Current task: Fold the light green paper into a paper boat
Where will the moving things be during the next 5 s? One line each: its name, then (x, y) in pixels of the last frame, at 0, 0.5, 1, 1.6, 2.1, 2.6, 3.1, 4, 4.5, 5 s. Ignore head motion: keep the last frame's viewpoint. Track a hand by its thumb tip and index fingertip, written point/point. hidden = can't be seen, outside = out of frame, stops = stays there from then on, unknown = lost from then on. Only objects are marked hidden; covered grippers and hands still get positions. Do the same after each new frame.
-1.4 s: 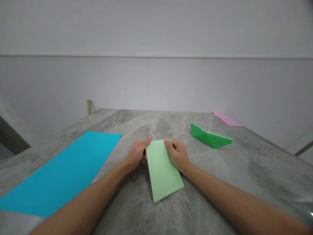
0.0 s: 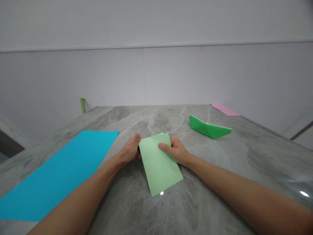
light green paper: (160, 164) (160, 164) (156, 162) (159, 156) (156, 153) (156, 157) (157, 155) (162, 145) (163, 144) (156, 158)
left hand: (140, 134)/(142, 156) (144, 133)/(144, 156) (145, 133)/(141, 151) (150, 136)/(152, 153) (150, 137)/(148, 153) (145, 130)/(143, 146) (142, 130)/(140, 139) (153, 143)/(144, 148) (154, 155)/(142, 163) (145, 133)/(137, 146)
right hand: (160, 146)/(158, 152) (160, 145)/(157, 153) (159, 142)/(158, 153) (160, 140)/(161, 150) (159, 139)/(159, 149) (157, 142)/(158, 151) (159, 140)/(160, 151) (166, 131)/(168, 143) (167, 131)/(167, 140) (159, 142)/(159, 153)

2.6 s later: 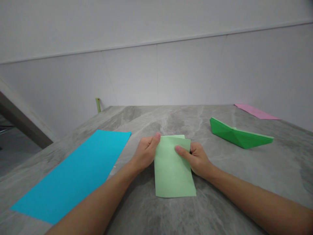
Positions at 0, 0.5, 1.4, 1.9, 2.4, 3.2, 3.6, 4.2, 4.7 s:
light green paper: (174, 166) (175, 164) (181, 152) (183, 152) (175, 169) (176, 165) (178, 159) (179, 160) (178, 164)
left hand: (161, 134)/(159, 152) (158, 134)/(156, 143) (170, 150)/(160, 155) (173, 165)/(158, 173) (161, 137)/(152, 152) (159, 136)/(156, 143) (164, 142)/(159, 149) (166, 147)/(156, 154) (160, 137)/(157, 142)
right hand: (175, 149)/(175, 158) (177, 147)/(177, 158) (185, 136)/(187, 149) (187, 136)/(186, 147) (177, 149)/(178, 161) (179, 147)/(182, 160) (182, 143)/(183, 155) (183, 142)/(183, 154) (181, 145)/(183, 158)

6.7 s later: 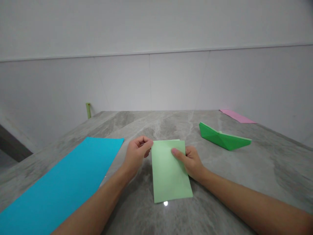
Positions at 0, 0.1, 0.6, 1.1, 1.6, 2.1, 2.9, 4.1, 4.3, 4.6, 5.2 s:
light green paper: (170, 170) (172, 168) (170, 170) (167, 175) (166, 174) (169, 173) (169, 173) (172, 160) (173, 158) (174, 157) (177, 152)
left hand: (155, 141)/(151, 148) (155, 141)/(152, 148) (158, 143)/(157, 155) (157, 142)/(154, 161) (155, 139)/(147, 155) (148, 137)/(145, 155) (153, 145)/(147, 154) (157, 154)/(151, 161) (158, 155)/(151, 162) stops
right hand: (173, 150)/(176, 163) (173, 150)/(176, 163) (172, 150)/(174, 163) (170, 155)/(168, 164) (169, 154)/(169, 165) (170, 153)/(171, 165) (171, 153)/(172, 165) (178, 145)/(177, 155) (178, 143)/(178, 152) (180, 142)/(179, 150) (182, 139)/(181, 144)

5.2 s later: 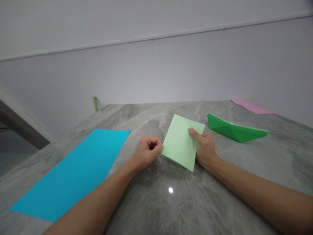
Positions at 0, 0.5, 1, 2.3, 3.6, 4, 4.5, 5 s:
light green paper: (183, 142) (181, 144) (179, 146) (177, 162) (176, 158) (176, 160) stops
left hand: (163, 147)/(157, 153) (164, 147)/(156, 153) (164, 147)/(154, 153) (161, 141)/(152, 151) (151, 129)/(152, 119) (168, 143)/(161, 119) (170, 145)/(163, 119) (168, 142)/(162, 119)
right hand: (188, 129)/(187, 134) (186, 130)/(186, 137) (185, 132)/(183, 138) (180, 142)/(176, 152) stops

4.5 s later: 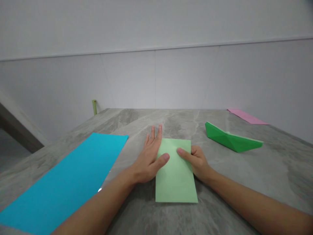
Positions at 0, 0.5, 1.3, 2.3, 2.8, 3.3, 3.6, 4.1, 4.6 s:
light green paper: (175, 170) (175, 171) (178, 165) (174, 176) (162, 185) (175, 187) (178, 189) (179, 194) (173, 192)
left hand: (169, 154)/(163, 127) (167, 151)/(162, 127) (173, 150)/(176, 167) (154, 135)/(159, 154) (155, 151)/(150, 162) (169, 182)/(170, 170) (175, 188)/(174, 179) (177, 186)/(171, 167) (161, 161)/(162, 164)
right hand: (178, 151)/(176, 161) (178, 151)/(175, 161) (181, 145)/(181, 156) (181, 139)/(171, 159) (172, 161)/(169, 162) (187, 164)/(182, 153) (186, 165)/(182, 166) (193, 175)/(174, 161) (195, 154)/(181, 167)

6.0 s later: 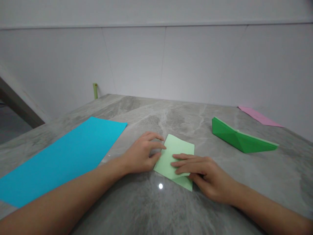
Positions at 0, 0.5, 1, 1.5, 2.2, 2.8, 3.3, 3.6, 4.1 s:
light green paper: (175, 161) (182, 173) (191, 185) (194, 192) (194, 192) (195, 191) (193, 192) stops
left hand: (160, 156)/(167, 152) (165, 192)/(179, 162) (172, 212)/(183, 161) (174, 220)/(185, 163) (185, 217)/(178, 156) (184, 200)/(178, 155) (184, 210)/(177, 155) (180, 216)/(177, 154) (177, 219)/(176, 154)
right hand: (190, 174)/(175, 175) (189, 169)/(185, 173) (186, 168)/(182, 170) (180, 169)/(176, 171) (177, 168)/(177, 172) (177, 167)/(177, 170) (175, 168)/(175, 171) (181, 168)/(185, 174) (178, 166)/(180, 171)

